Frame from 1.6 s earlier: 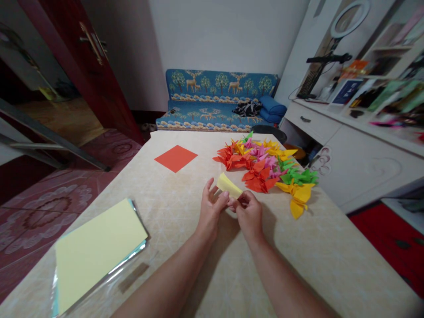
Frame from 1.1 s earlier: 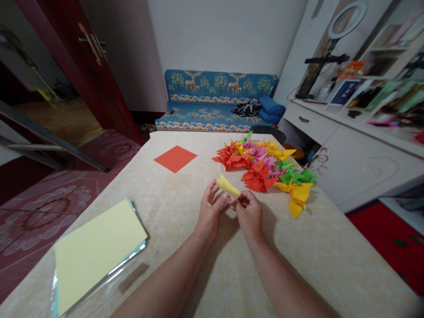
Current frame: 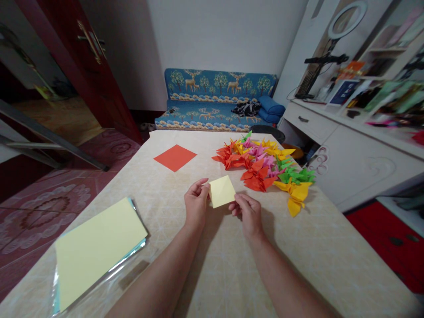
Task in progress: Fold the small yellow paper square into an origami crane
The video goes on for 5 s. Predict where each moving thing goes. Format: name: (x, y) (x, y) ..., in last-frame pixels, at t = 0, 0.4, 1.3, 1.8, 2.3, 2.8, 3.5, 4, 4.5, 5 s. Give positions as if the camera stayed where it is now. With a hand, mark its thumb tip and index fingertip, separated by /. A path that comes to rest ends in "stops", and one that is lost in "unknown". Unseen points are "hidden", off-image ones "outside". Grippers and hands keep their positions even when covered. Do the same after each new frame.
small yellow folded paper square: (222, 192) (222, 192) (218, 188) (227, 185) (230, 186) (230, 188) (230, 191) (231, 191) (227, 191) (220, 191)
left hand: (211, 184)/(209, 180) (210, 185)/(210, 182) (207, 184)/(206, 182) (220, 190)/(216, 190) (217, 190)/(217, 182) (221, 197)/(222, 183) (223, 202)/(228, 191) (228, 206)/(229, 189) (224, 202)/(227, 189) (215, 199)/(221, 191)
right hand: (235, 195)/(233, 203) (234, 195)/(232, 203) (227, 199)/(228, 197) (238, 193)/(237, 191) (242, 192)/(242, 189) (243, 192)/(242, 190) (243, 193)/(241, 190) (244, 193)/(242, 191) (240, 194)/(239, 192) (230, 204)/(229, 193)

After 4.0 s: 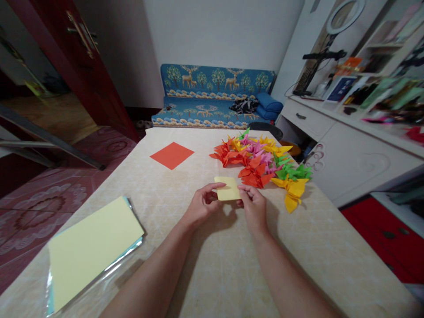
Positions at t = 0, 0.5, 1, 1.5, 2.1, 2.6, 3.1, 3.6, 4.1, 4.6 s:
small yellow folded paper square: (228, 188) (225, 188) (218, 188) (221, 191) (217, 221) stops
left hand: (225, 203)/(226, 186) (221, 199)/(224, 186) (213, 196)/(218, 189) (219, 200)/(222, 195) (205, 231)/(212, 229) (207, 227)/(213, 224) (208, 225)/(211, 224) stops
right hand: (241, 190)/(239, 188) (238, 191)/(236, 189) (227, 201)/(226, 190) (232, 199)/(227, 196) (230, 230)/(227, 232) (235, 230)/(230, 229) (235, 227)/(231, 230) (233, 227)/(230, 231) (232, 226)/(231, 231) (232, 227)/(233, 233)

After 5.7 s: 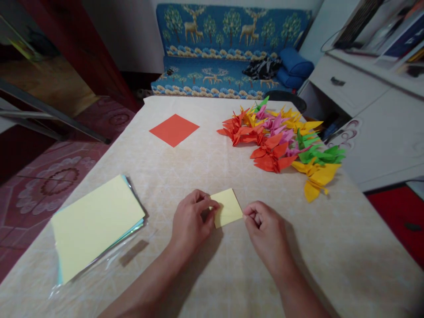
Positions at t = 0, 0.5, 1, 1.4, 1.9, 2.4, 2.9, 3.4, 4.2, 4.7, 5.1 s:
small yellow folded paper square: (227, 208) (226, 208) (227, 214) (220, 234) (217, 240) (213, 243) (213, 244) (212, 246) stops
left hand: (212, 211)/(221, 206) (212, 211)/(219, 208) (213, 209)/(216, 207) (216, 213)/(218, 211) (218, 219)/(219, 215) (203, 251)/(210, 246) (195, 247)/(210, 245) (194, 248)/(207, 242) (210, 272)/(208, 245) (211, 273)/(209, 245) (213, 274)/(209, 244)
right hand: (250, 218)/(246, 218) (247, 201)/(242, 189) (236, 204)/(235, 201) (240, 243)/(235, 241) (236, 255)/(225, 250) (234, 259)/(222, 252) (234, 258)/(227, 260) (233, 256)/(228, 260) (240, 263)/(231, 256) stops

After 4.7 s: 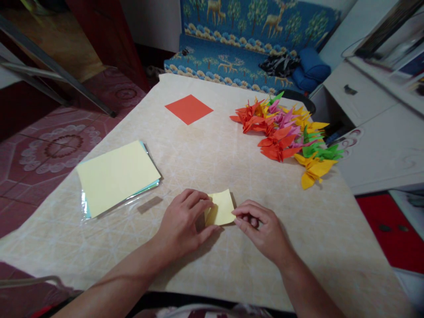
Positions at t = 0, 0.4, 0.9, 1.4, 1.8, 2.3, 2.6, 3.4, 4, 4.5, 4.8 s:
small yellow folded paper square: (220, 208) (221, 209) (220, 206) (219, 199) stops
left hand: (217, 226)/(216, 206) (218, 226)/(217, 206) (219, 222)/(218, 203) (213, 212)/(218, 207) (214, 211)/(222, 209) (210, 209)/(218, 211) (210, 210)/(220, 205) (212, 212)/(221, 211) stops
right hand: (238, 219)/(233, 218) (240, 220)/(234, 215) (236, 212)/(231, 212) (231, 195)/(228, 199) (229, 194)/(229, 193) (228, 193)/(229, 193) (229, 193)/(229, 191) (230, 194)/(228, 189) (230, 193)/(228, 190) (233, 194)/(230, 194) (232, 193)/(229, 195)

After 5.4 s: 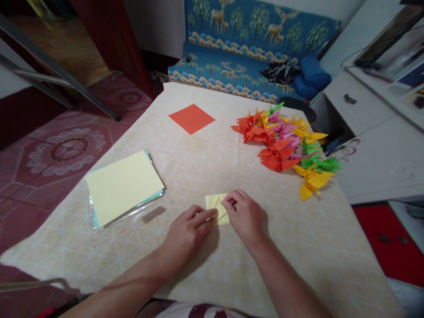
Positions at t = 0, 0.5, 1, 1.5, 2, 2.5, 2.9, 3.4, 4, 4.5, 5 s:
left hand: (211, 227)/(220, 224) (207, 229)/(214, 227) (210, 224)/(213, 222) (209, 223)/(211, 226) (215, 218)/(213, 220) (212, 217)/(211, 222) (208, 221)/(222, 215) (209, 224)/(223, 215) (207, 223)/(220, 209) (208, 226)/(224, 211) (208, 226)/(223, 215)
right hand: (227, 201)/(227, 204) (227, 201)/(228, 204) (227, 202)/(228, 204) (227, 202)/(228, 204) (227, 202)/(229, 205) (226, 202)/(228, 205) (227, 202)/(228, 204) (227, 202)/(228, 204) (234, 209)/(229, 205) (233, 209)/(227, 206) (232, 198)/(232, 199)

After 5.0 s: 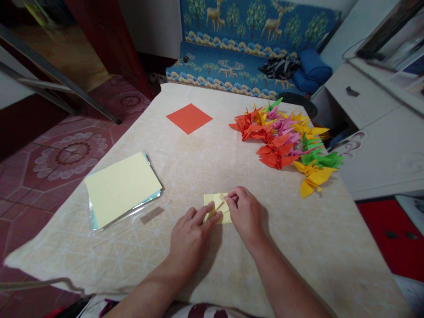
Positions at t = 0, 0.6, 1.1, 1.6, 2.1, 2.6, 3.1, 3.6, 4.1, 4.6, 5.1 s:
small yellow folded paper square: (218, 208) (219, 209) (221, 209) (238, 179) (248, 180) (252, 181) (244, 181) (231, 169) (227, 175) (223, 178) (226, 177)
left hand: (207, 226)/(221, 214) (206, 226)/(219, 216) (209, 218)/(205, 195) (236, 193)/(230, 194) (247, 194)/(241, 197) (249, 200)/(244, 200) (241, 190)/(237, 199) (234, 181)/(230, 192) (237, 184)/(231, 186) (224, 172)/(222, 183) (213, 166)/(220, 183)
right hand: (230, 198)/(230, 198) (222, 194)/(228, 196) (223, 200)/(229, 202) (234, 185)/(234, 184) (246, 181)/(244, 184) (251, 179)/(249, 184) (244, 180)/(242, 181) (236, 182)/(234, 190) (232, 187)/(235, 195) (226, 191)/(229, 199) (229, 190)/(232, 198)

